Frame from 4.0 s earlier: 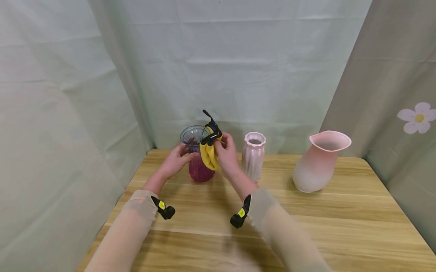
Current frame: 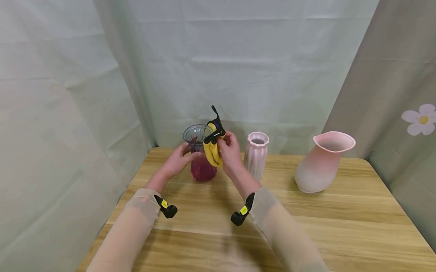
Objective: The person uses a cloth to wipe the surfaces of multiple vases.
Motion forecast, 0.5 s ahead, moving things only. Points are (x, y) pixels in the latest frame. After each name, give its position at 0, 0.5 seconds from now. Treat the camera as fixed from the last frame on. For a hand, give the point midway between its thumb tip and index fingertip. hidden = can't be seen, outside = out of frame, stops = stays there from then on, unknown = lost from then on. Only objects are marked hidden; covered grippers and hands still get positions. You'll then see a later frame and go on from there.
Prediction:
yellow cloth with black trim: (213, 145) (211, 157)
right hand: (211, 135) (206, 145)

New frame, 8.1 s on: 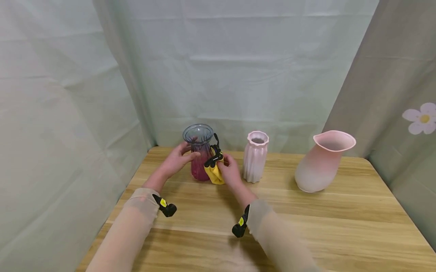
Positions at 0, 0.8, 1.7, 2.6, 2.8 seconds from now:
yellow cloth with black trim: (215, 167) (222, 164) (220, 157) (212, 161) (215, 167)
right hand: (210, 158) (219, 156) (218, 149) (207, 152) (210, 158)

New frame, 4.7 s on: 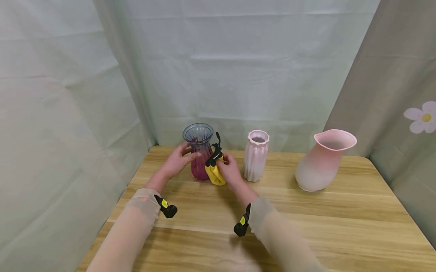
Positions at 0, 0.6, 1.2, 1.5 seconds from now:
yellow cloth with black trim: (215, 167) (211, 160) (213, 148) (211, 156)
right hand: (210, 157) (207, 150) (207, 137) (204, 144)

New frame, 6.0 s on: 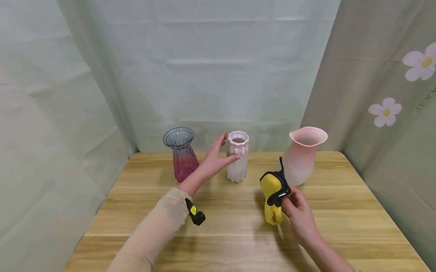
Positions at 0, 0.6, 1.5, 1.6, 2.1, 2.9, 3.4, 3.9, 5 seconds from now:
yellow cloth with black trim: (275, 196) (272, 191) (259, 153) (256, 149) (248, 150) (249, 171) (248, 168) (247, 152) (248, 170)
right hand: (274, 194) (271, 188) (257, 148) (254, 145) (245, 142) (245, 163) (245, 161) (245, 147) (245, 165)

